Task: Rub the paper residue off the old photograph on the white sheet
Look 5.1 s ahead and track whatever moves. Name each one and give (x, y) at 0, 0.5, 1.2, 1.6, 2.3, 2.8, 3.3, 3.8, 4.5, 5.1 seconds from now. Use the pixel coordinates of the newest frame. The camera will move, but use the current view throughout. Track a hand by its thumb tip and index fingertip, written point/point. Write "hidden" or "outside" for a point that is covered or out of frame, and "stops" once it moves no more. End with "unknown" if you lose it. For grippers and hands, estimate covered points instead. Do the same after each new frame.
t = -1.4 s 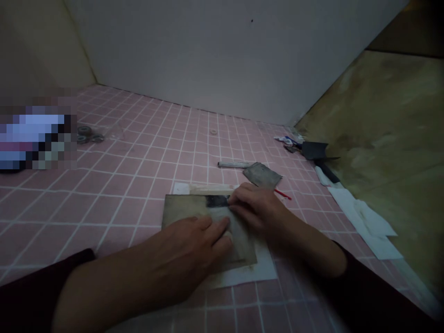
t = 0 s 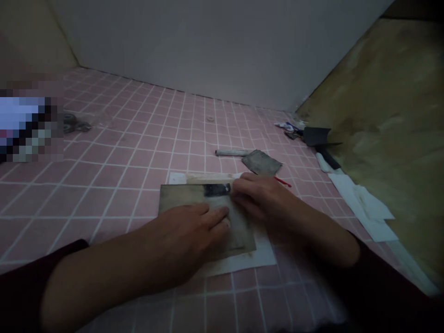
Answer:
small cream ring-shaped piece: hidden hidden hidden hidden (239, 191) (245, 186) (245, 180) (248, 186) (239, 191) (240, 189)
right hand: (234, 197)/(236, 205) (231, 196)/(232, 203) (230, 194)/(229, 201) (231, 198)/(231, 204) (241, 190)/(244, 189) (245, 183)/(248, 182) (245, 181)/(241, 177) (247, 187)/(241, 180) (242, 191)/(234, 187) (242, 185)/(243, 184)

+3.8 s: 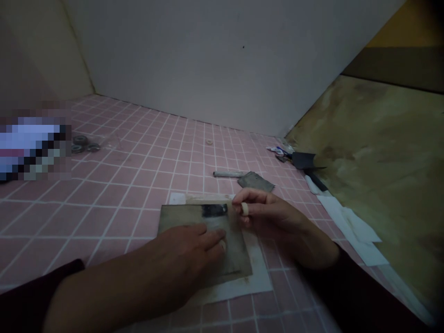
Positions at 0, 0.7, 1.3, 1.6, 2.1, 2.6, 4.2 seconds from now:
small cream ring-shaped piece: (245, 209) (236, 213) (238, 211) (244, 194) (245, 194) (245, 192) hidden
right hand: (244, 210)/(238, 202) (240, 213)/(232, 209) (239, 208)/(240, 207) (245, 193)/(246, 192) (245, 193)/(241, 187) (247, 192)/(247, 188) (229, 216)/(228, 223)

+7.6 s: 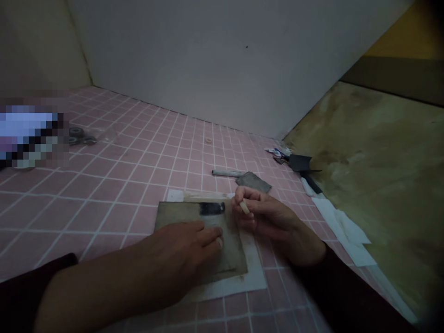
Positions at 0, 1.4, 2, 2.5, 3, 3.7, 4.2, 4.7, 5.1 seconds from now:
left hand: (200, 256)/(220, 252) (214, 266)/(212, 260) (217, 274)/(215, 259) (185, 203)/(177, 202) (186, 205)/(190, 207) (204, 225)/(199, 232) (203, 259)/(211, 256) stops
right hand: (242, 208)/(243, 203) (227, 211)/(226, 219) (230, 212)/(230, 220) (229, 211)/(230, 219) (233, 209)/(233, 215) (227, 211)/(229, 220) (234, 213)/(234, 219) (232, 216)/(235, 225) (232, 216)/(233, 223)

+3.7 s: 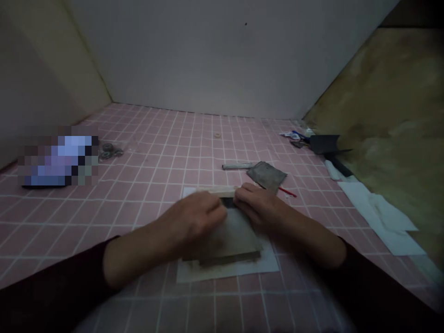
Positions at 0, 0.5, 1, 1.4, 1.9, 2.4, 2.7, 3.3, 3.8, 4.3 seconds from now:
left hand: (216, 217)/(213, 223) (219, 245)/(226, 243) (220, 244)/(228, 243) (219, 245)/(227, 244) (221, 245)/(228, 244) (220, 244)/(229, 241) (219, 245)/(228, 242) stops
right hand: (238, 203)/(240, 211) (245, 204)/(245, 211) (243, 207)/(246, 216) (244, 207)/(245, 214) (243, 210)/(242, 217) (245, 205)/(246, 212) (244, 214)/(244, 220) (243, 216)/(241, 222) (247, 209)/(247, 215) (246, 207)/(246, 214)

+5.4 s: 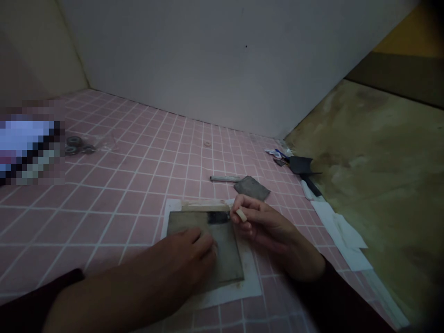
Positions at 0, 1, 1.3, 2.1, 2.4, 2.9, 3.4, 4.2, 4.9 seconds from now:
small cream ring-shaped piece: (241, 215) (229, 216) (229, 216) hidden hidden hidden (235, 226) (228, 217) hidden
right hand: (240, 214)/(240, 211) (232, 220)/(234, 229) (230, 222)/(232, 231) (231, 223)/(233, 234) (231, 223)/(233, 234) (232, 223)/(234, 233) (234, 223)/(233, 222) (228, 218)/(229, 216) (227, 222)/(229, 231)

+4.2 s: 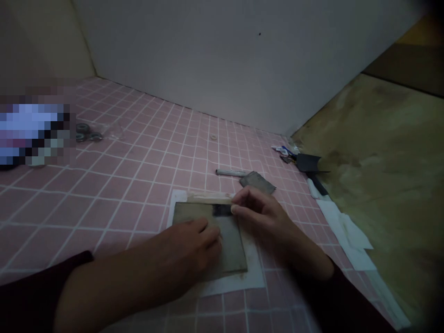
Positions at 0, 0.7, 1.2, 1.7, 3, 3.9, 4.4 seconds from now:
small cream ring-shaped piece: (233, 210) hidden hidden hidden hidden hidden (248, 217)
right hand: (233, 211)/(235, 209) (232, 215)/(234, 224) (232, 215)/(233, 223) (234, 216)/(235, 223) (232, 217)/(231, 225) (231, 218)/(231, 226) (247, 213)/(248, 213)

